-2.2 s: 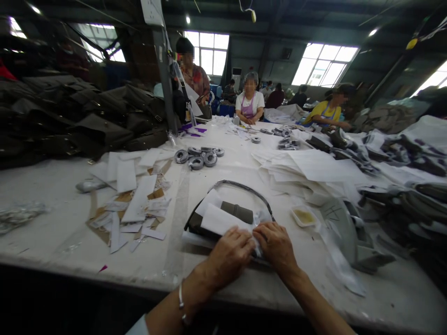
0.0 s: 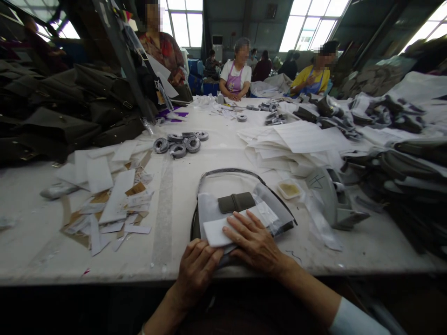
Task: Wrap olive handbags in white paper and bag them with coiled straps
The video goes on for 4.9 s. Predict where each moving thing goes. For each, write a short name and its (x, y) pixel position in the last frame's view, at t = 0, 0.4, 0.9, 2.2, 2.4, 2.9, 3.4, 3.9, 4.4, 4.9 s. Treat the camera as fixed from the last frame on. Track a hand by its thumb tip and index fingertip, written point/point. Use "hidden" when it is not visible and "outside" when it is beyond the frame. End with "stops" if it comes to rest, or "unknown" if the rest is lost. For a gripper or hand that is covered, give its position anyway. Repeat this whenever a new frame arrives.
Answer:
left hand: (216, 256)/(225, 254) (218, 250)/(229, 237) (218, 241)/(222, 228) (214, 242)/(223, 237) (213, 240)/(222, 237) (204, 236)/(200, 240) (211, 248)/(215, 224) (206, 239)/(218, 231) stops
right hand: (231, 255)/(224, 231) (234, 245)/(228, 226) (256, 230)/(250, 227) (253, 246)/(248, 237) (241, 253)/(236, 226) (237, 248)/(234, 223) (238, 240)/(232, 224) (241, 239)/(232, 222) (271, 235)/(261, 217) (227, 238)/(216, 224)

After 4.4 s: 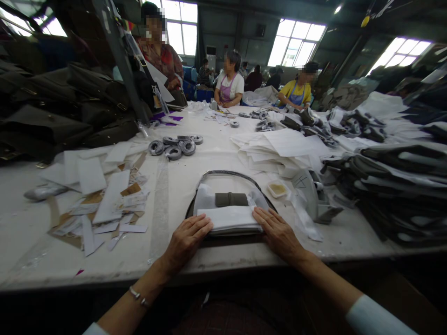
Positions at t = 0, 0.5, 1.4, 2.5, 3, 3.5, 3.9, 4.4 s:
olive handbag wrapped in white paper: (231, 215) (232, 213) (231, 208) stops
left hand: (203, 231)/(213, 225) (202, 233)/(212, 224) (201, 226)/(212, 215) (204, 230)/(215, 220) stops
right hand: (261, 229)/(252, 213) (221, 233)/(212, 220) (214, 235)/(214, 211) (194, 191)/(202, 191) (188, 187)/(201, 189) (247, 175)/(246, 170) (273, 192)/(273, 192) (305, 222)/(306, 219)

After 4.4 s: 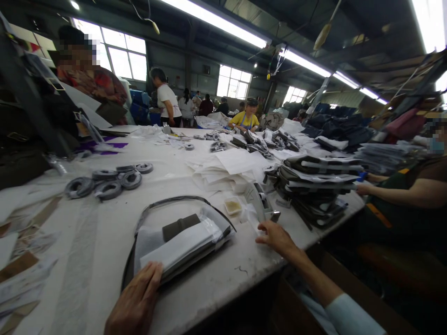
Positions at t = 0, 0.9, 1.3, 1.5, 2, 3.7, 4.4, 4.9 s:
olive handbag wrapped in white paper: (183, 243) (177, 247) (170, 249) (169, 250) (184, 246) (157, 222) (180, 243) (183, 241)
long strip of clear tape: hidden outside (173, 257) (177, 255) (175, 259) (117, 284) (161, 278) (162, 280)
left hand: (150, 288)/(162, 267) (148, 288)/(161, 267) (144, 291)/(156, 267) (147, 290)/(160, 264) (147, 290)/(161, 264) (104, 305)/(104, 268) (139, 291)/(158, 263) (143, 288)/(160, 262)
right hand: (258, 235)/(259, 232) outside (158, 219)/(160, 221) (160, 213)/(158, 213) (159, 215)/(159, 203) unknown

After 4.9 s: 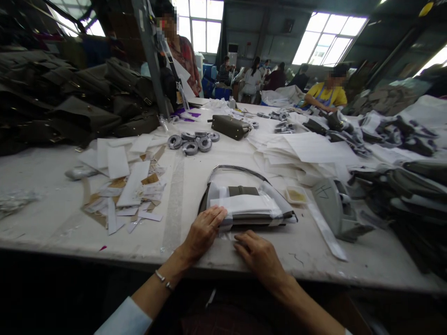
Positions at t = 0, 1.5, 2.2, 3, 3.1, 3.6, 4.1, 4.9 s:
long strip of clear tape: (226, 225) (218, 232) (218, 232) (216, 235) (216, 234) (215, 222) (218, 226) (218, 227)
right hand: (237, 245)/(233, 244) (231, 231)/(227, 234) (231, 207)/(220, 208) (221, 195)/(220, 198) (219, 184)/(220, 187) (218, 163)/(219, 167) (226, 222)/(218, 221) (207, 195)/(214, 192)

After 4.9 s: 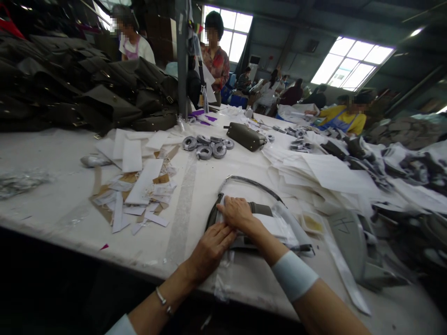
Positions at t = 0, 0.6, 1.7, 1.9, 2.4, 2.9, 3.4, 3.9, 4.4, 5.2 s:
long strip of clear tape: (227, 244) (232, 245) (231, 247) (231, 248) (234, 243) (234, 227) (235, 222) (233, 219) (233, 219) hidden
left hand: (229, 241)/(239, 232) (228, 241)/(239, 233) (227, 241)/(239, 235) (227, 241)/(238, 236) (228, 244)/(239, 237) (235, 237)/(233, 239) (237, 233)/(238, 233) (236, 248)/(243, 236) (229, 246)/(239, 232) (225, 243)/(238, 232)
right hand: (218, 205)/(225, 203) (268, 226)/(270, 213) (226, 282)/(219, 280) (236, 281)/(229, 284) (241, 267)/(237, 270) (235, 224)/(237, 229) (237, 224)/(238, 229) (238, 224)/(235, 226) (236, 226)/(234, 224) (420, 267)/(413, 265)

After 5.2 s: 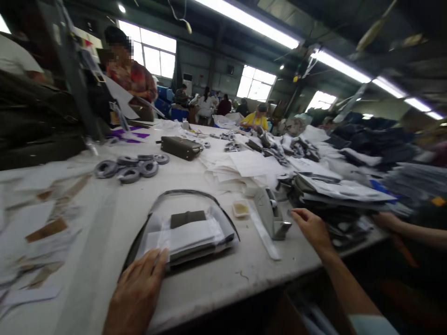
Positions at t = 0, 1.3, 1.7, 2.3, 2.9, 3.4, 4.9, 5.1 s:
olive handbag wrapped in white paper: (190, 235) (192, 238) (180, 242) (184, 234) (187, 243) (186, 240) (186, 243) (186, 243)
left hand: (153, 272)/(169, 252) (159, 267)/(171, 251) (162, 263)/(169, 252) (169, 258)/(172, 253) (163, 266)/(170, 250) (157, 269)/(160, 248) (131, 188)/(135, 177) (127, 188)/(133, 179)
right hand: (294, 213)/(294, 214) (279, 239)/(280, 242) (160, 273)/(168, 271) (162, 271)/(174, 266) (169, 261)/(176, 256) (166, 254)/(168, 249) (162, 249)/(166, 225) (161, 249)/(165, 225)

